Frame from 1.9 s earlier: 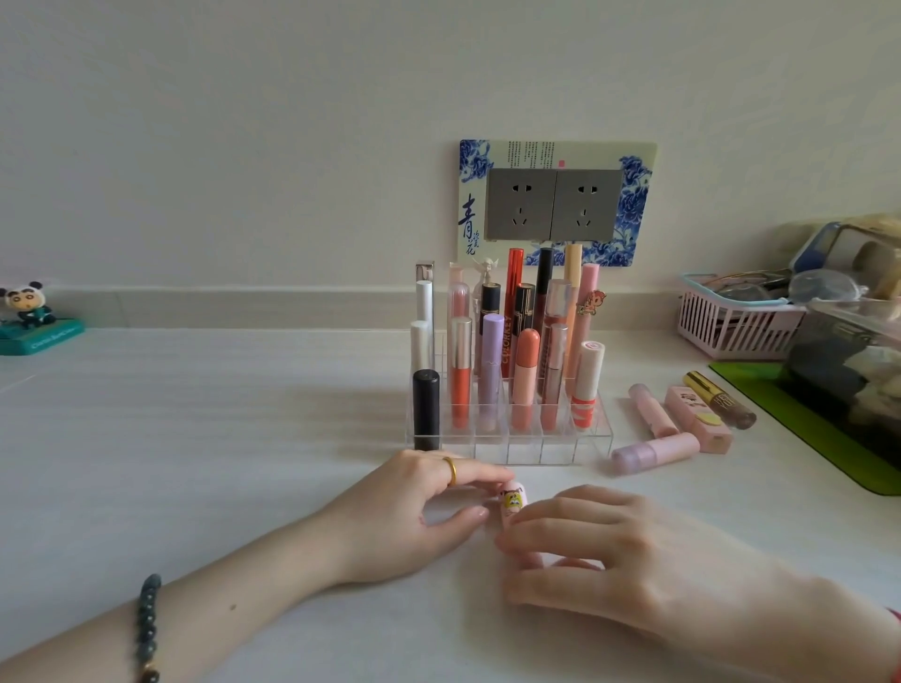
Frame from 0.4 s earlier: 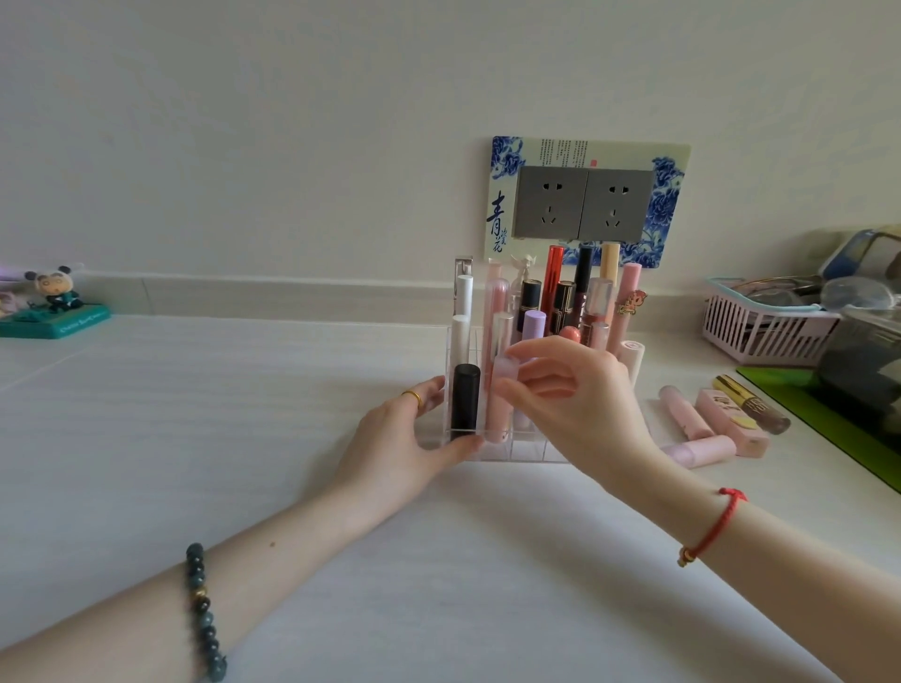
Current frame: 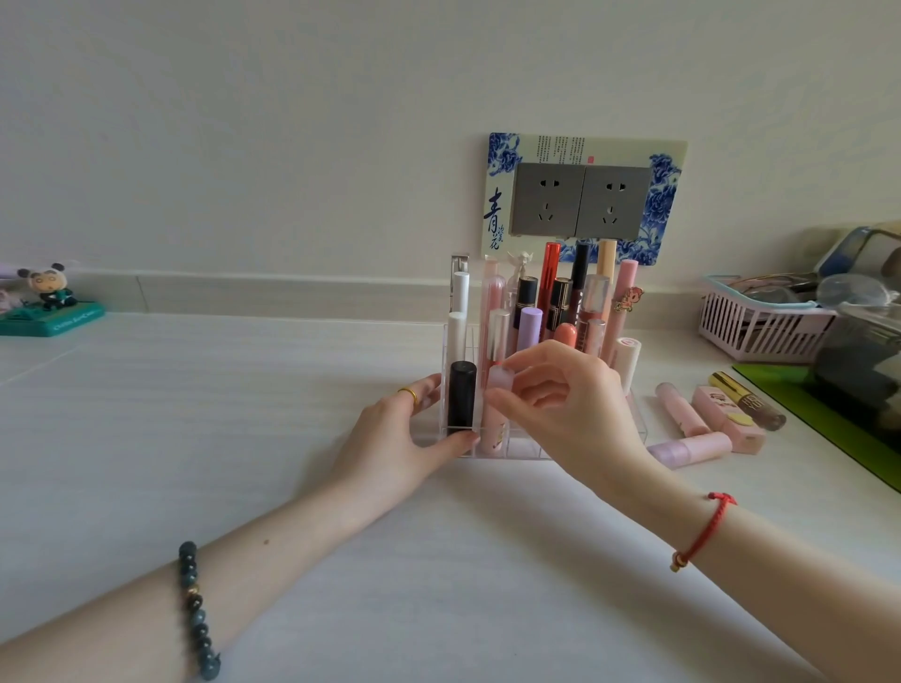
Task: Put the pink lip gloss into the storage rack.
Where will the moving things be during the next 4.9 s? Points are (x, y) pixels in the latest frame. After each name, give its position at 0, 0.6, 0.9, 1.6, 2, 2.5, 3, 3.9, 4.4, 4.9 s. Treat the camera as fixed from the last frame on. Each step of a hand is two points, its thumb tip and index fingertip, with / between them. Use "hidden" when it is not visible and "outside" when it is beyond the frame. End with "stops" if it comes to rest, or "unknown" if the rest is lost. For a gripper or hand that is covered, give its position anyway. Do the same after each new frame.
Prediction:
pink lip gloss with frosted lilac cap: (690, 449) (690, 449) (690, 449) (689, 454) (687, 455) (677, 400) (541, 375) (524, 410) stops
right hand: (486, 392)/(499, 370) (483, 400)/(500, 369) (506, 375)/(524, 344) (668, 481)/(647, 432) (666, 468)/(641, 439) (680, 399)/(666, 367) (536, 364)/(544, 345) (522, 393)/(518, 381) (527, 390)/(523, 365) (573, 329)/(572, 297)

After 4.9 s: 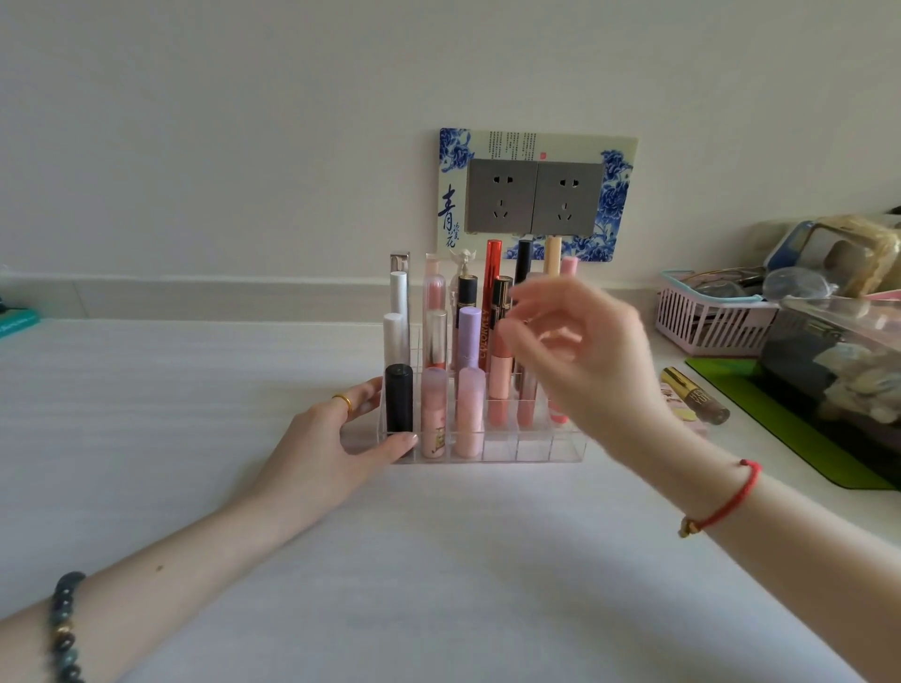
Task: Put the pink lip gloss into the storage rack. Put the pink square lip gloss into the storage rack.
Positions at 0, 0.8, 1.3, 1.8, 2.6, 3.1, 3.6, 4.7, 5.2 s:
pink lip gloss with frosted cap: (624, 408) (624, 408) (628, 389) (566, 280) (501, 408) stops
pink square lip gloss: (683, 413) (683, 413) (683, 413) (683, 413) (683, 413) (683, 413) (683, 413) (668, 399) (594, 353)
right hand: (505, 329)/(503, 296) (606, 374)/(607, 355) (609, 358)/(618, 331) (566, 257)/(576, 218) (494, 390)/(485, 362) (497, 379)/(491, 357) (616, 270)/(612, 251) (647, 368)/(652, 366) (575, 298)/(593, 316)

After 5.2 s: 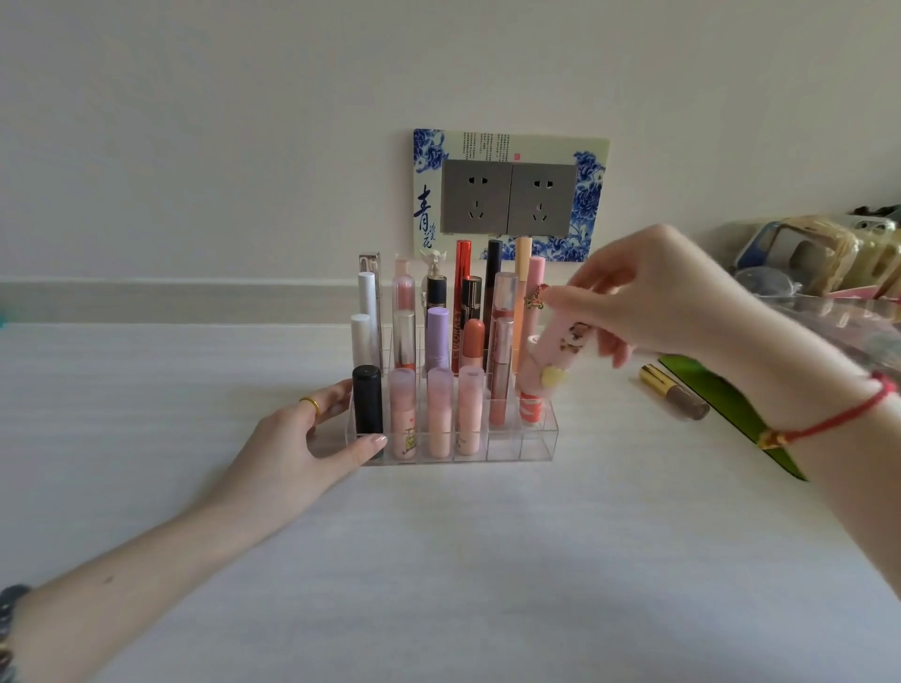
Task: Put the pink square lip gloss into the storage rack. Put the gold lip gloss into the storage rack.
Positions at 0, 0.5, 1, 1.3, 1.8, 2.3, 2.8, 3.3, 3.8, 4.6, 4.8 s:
pink square lip gloss: (555, 352) (511, 387) (503, 412) stops
gold-capped lip gloss: (673, 391) (673, 391) (673, 391) (673, 391) (673, 391) (673, 391) (661, 389) (660, 304) (552, 370) (537, 410) (540, 410)
right hand: (539, 297)/(558, 315) (478, 353)/(513, 354) (471, 388)/(495, 372) (476, 381)/(486, 361) (482, 381)/(488, 357) (630, 284)/(635, 281) (634, 391)/(650, 365) (637, 306)/(635, 279) (545, 378)/(539, 351) (517, 404)/(536, 391) (525, 400)/(538, 385)

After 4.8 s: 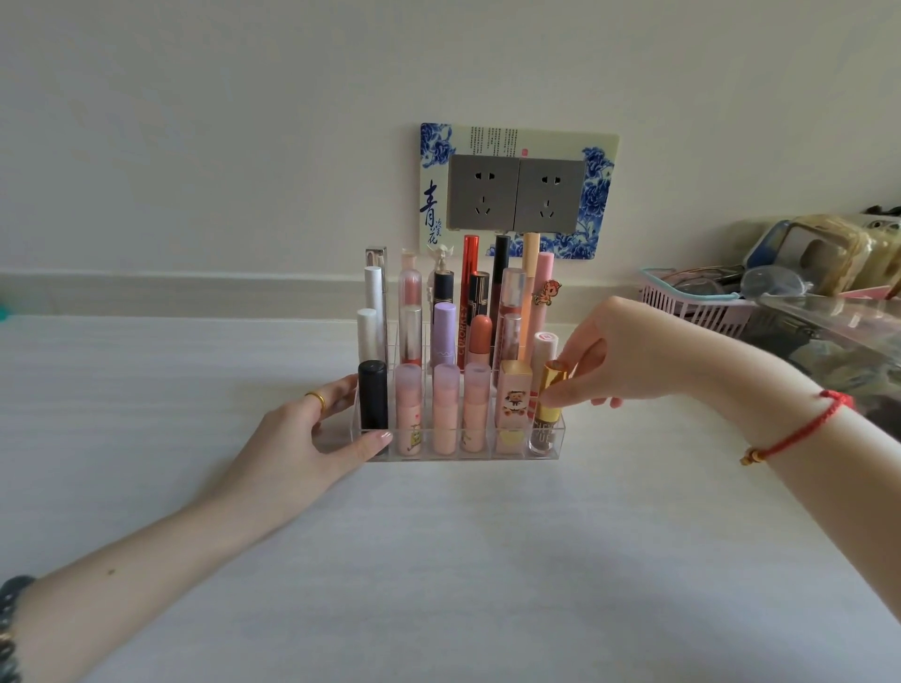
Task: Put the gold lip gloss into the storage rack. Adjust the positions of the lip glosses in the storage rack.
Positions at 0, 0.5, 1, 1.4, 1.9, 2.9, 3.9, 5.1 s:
slim peach cosmetic tube: (529, 280) (529, 280) (528, 276) (529, 273) (526, 269) (511, 252) stops
right hand: (532, 397)/(545, 382) (560, 239)/(558, 230) (530, 255)/(517, 238) (533, 254)/(518, 238) (526, 241)/(517, 236) (533, 276)/(528, 267) (539, 232)/(531, 219) (433, 375)/(423, 362)

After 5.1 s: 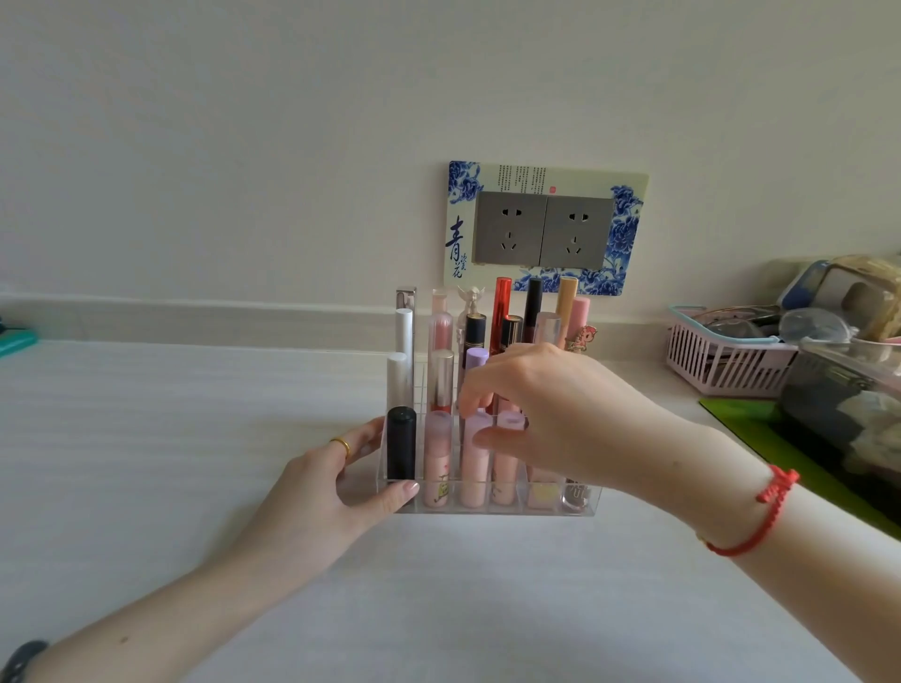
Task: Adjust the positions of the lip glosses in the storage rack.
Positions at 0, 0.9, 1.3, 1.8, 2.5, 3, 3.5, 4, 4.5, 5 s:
right hand: (466, 426)/(454, 411) (455, 425)/(447, 417) (435, 424)/(427, 418) (423, 427)/(412, 418) (455, 409)/(452, 398) (458, 420)/(464, 411) (452, 375)/(461, 376) (426, 353)/(421, 350) stops

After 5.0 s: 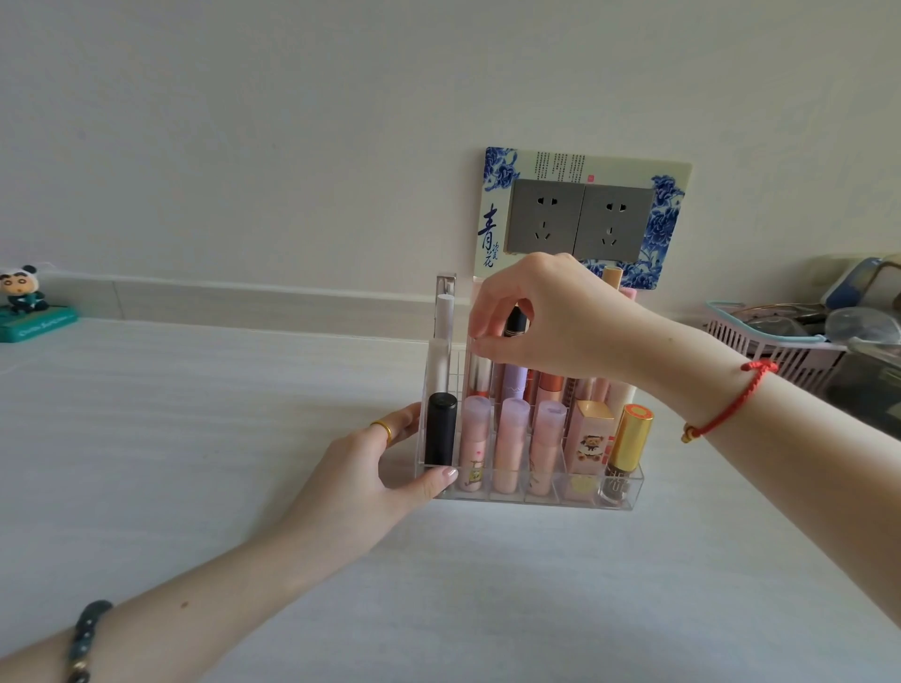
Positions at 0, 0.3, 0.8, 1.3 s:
right hand: (474, 339)/(465, 339) (474, 340)/(471, 338) (588, 281)/(578, 286) (669, 431)/(645, 404)

